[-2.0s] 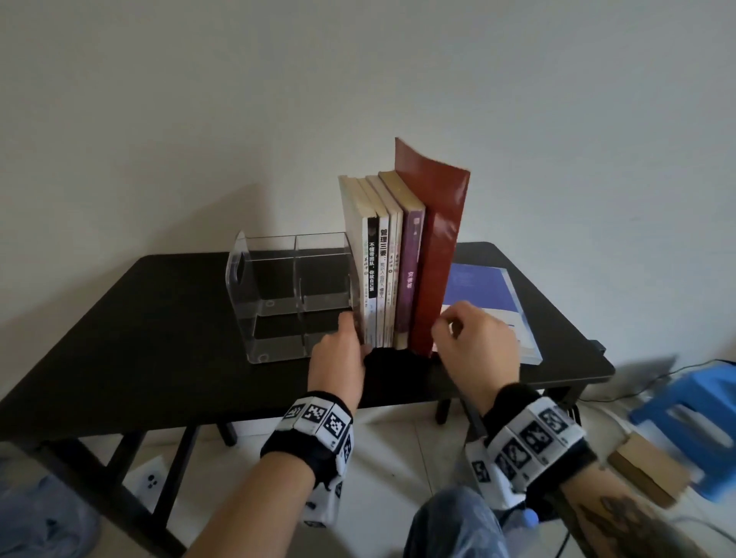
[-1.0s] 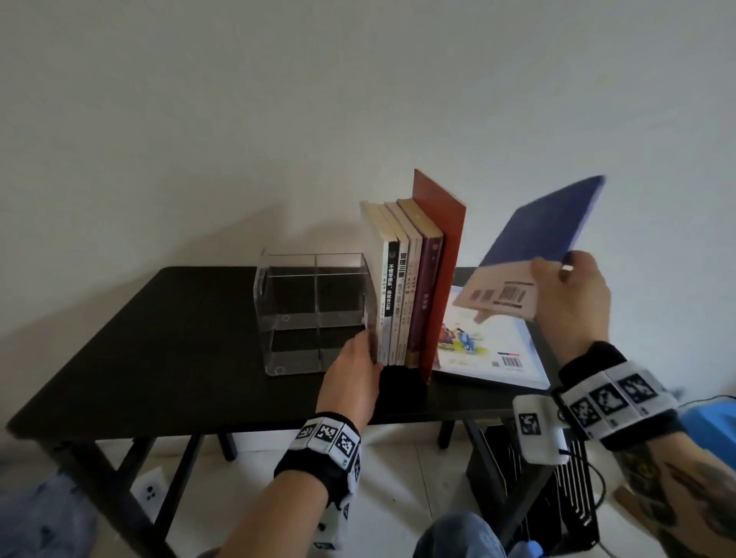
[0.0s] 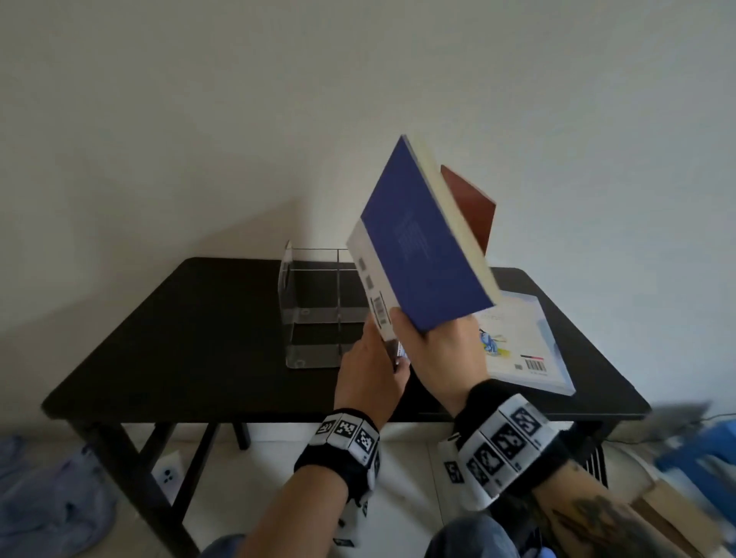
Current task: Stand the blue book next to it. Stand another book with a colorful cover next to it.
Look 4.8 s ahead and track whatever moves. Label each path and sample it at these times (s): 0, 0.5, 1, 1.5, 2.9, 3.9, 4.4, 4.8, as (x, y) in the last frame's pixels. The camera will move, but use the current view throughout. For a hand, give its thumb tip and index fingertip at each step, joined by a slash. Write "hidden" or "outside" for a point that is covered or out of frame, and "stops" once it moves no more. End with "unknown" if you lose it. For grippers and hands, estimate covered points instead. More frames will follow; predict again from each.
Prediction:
dark blue book with white band: (419, 236) (402, 272) (392, 271) (395, 275) (403, 275) stops
white book with colorful cartoon cover: (517, 338) (517, 338) (517, 338) (517, 338) (636, 191) (394, 257) (386, 267) (384, 270)
left hand: (406, 356)/(381, 314) (412, 360)/(394, 321) (411, 366)/(393, 308) (399, 351)/(385, 296) (396, 359)/(384, 297) (417, 358)/(380, 306) (411, 357)/(389, 318) (404, 357)/(383, 325)
right hand: (397, 305)/(410, 321) (385, 326)/(398, 330) (385, 347)/(394, 336) (410, 352)/(414, 359) (556, 256)/(560, 252) (390, 318)/(397, 307) (383, 331)/(390, 333) (390, 342)/(396, 333)

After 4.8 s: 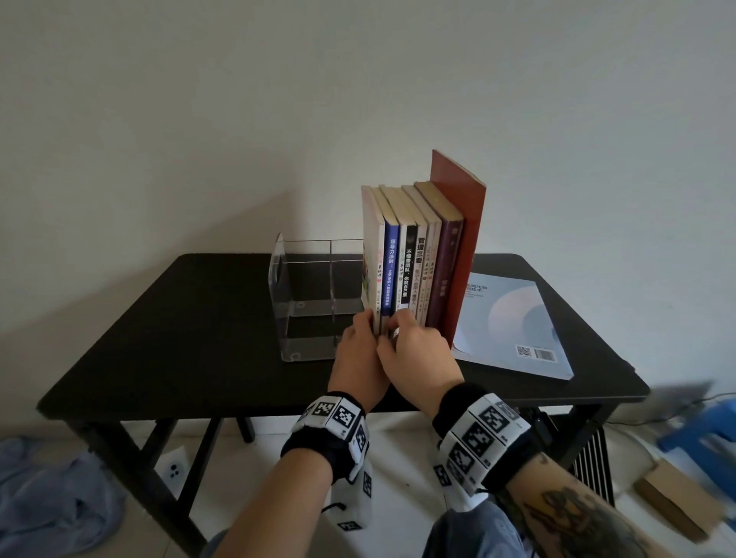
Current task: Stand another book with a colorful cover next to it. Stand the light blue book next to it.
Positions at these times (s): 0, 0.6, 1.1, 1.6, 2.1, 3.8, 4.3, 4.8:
light blue book: (511, 324) (511, 324) (502, 320) (506, 321) (529, 257) (355, 222) (363, 242) (374, 247)
left hand: (400, 347)/(378, 315) (386, 341)/(379, 318) (387, 343)/(377, 327) (387, 344)/(377, 325) (384, 342)/(378, 324) (386, 348)/(370, 298) (417, 352)/(376, 293) (401, 336)/(361, 288)
right hand: (385, 333)/(390, 323) (457, 313)/(462, 311) (508, 342)/(558, 334) (530, 332)/(532, 339) (541, 294)/(536, 293) (367, 303)/(383, 301) (358, 303)/(381, 315) (360, 331)/(376, 344)

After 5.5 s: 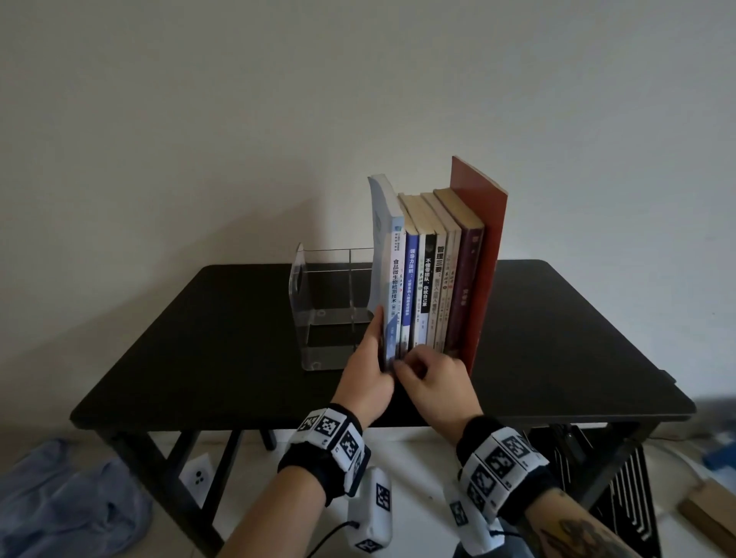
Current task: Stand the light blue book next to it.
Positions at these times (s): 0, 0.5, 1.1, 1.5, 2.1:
left hand: (399, 362)/(395, 304) (394, 361)/(385, 308) (392, 357)/(381, 299) (400, 359)/(391, 309) (400, 358)/(379, 313)
right hand: (397, 361)/(405, 373) (404, 365)/(399, 364) (394, 359)/(398, 359) (406, 360)/(405, 362) (410, 361)/(407, 364)

